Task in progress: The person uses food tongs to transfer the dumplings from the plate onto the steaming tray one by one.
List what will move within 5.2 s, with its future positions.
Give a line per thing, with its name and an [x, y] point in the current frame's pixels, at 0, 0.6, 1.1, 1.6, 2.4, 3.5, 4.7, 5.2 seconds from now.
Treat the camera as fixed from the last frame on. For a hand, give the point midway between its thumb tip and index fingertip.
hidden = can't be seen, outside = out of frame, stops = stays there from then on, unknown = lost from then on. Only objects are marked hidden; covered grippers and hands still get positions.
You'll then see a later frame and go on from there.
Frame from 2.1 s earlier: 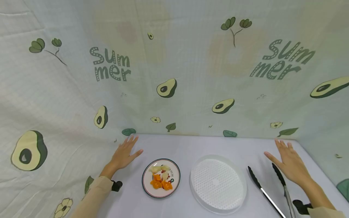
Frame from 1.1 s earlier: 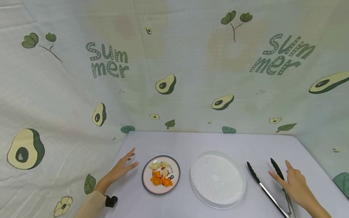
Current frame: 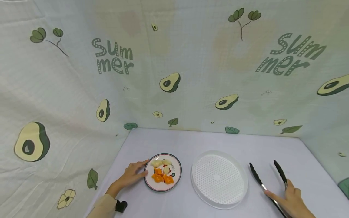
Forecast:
black-tipped metal food tongs: [276, 188] [276, 187] [276, 188] [280, 184] [262, 172] [204, 185] [186, 188] [186, 187]
right hand: [283, 189] [283, 192] [282, 191] [287, 186] [268, 171] [206, 187] [185, 191] [186, 191]

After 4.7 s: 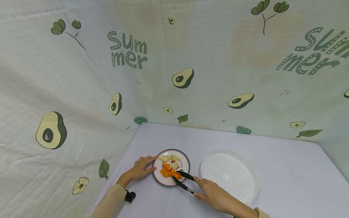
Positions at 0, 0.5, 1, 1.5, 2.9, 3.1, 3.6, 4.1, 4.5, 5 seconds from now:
black-tipped metal food tongs: [195, 186] [195, 185] [203, 179] [222, 174] [238, 174] [240, 174] [235, 171] [217, 175] [198, 182] [188, 187]
orange dumpling: [177, 175] [177, 174] [182, 163] [200, 156] [219, 159] stops
right hand: [195, 189] [195, 189] [203, 181] [222, 174] [239, 177] [241, 176] [235, 172] [216, 175] [196, 184] [187, 189]

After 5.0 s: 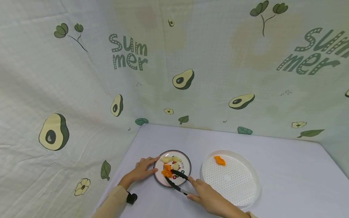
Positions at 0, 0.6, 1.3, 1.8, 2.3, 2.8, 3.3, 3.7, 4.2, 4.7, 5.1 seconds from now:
black-tipped metal food tongs: [189, 187] [184, 186] [183, 185] [184, 185] [184, 185] [186, 185] [192, 182] [203, 175] [222, 173] [231, 180] [233, 181]
orange dumpling: [167, 174] [167, 174] [167, 174] [168, 174] [168, 174] [169, 174] [173, 168] [184, 159] [202, 156] [212, 164] [215, 166]
right hand: [188, 190] [183, 189] [183, 188] [182, 188] [183, 188] [184, 188] [190, 184] [202, 177] [222, 176] [232, 182] [234, 184]

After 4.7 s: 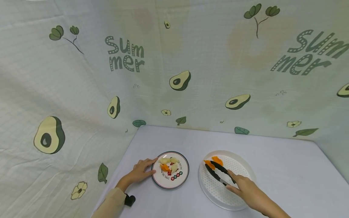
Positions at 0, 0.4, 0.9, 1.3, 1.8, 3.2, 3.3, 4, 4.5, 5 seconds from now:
black-tipped metal food tongs: [228, 180] [230, 181] [231, 182] [232, 179] [210, 181] [178, 176] stops
right hand: [229, 182] [231, 183] [232, 184] [233, 181] [209, 181] [177, 178] stops

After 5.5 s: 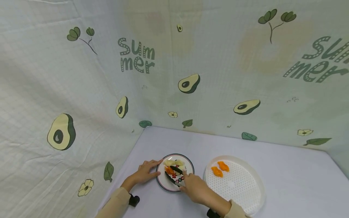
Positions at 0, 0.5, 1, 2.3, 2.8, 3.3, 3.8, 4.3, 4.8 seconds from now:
black-tipped metal food tongs: [183, 180] [182, 181] [183, 180] [228, 185] [241, 197] [239, 200] [239, 197] [216, 189] [202, 184]
orange dumpling: [170, 170] [169, 170] [169, 169] [204, 166] [217, 178] [218, 183] stops
right hand: [182, 182] [182, 184] [183, 182] [228, 186] [243, 201] [241, 204] [240, 200] [217, 192] [204, 186]

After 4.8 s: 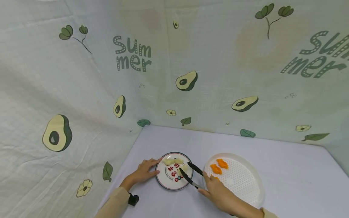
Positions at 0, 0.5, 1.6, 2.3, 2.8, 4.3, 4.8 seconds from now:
black-tipped metal food tongs: [201, 182] [198, 182] [193, 182] [191, 181] stops
pale white dumpling: [184, 168] [184, 168] [181, 168] [179, 167] [179, 167] [178, 165] [177, 164]
right hand: [202, 184] [199, 183] [194, 184] [190, 182] stops

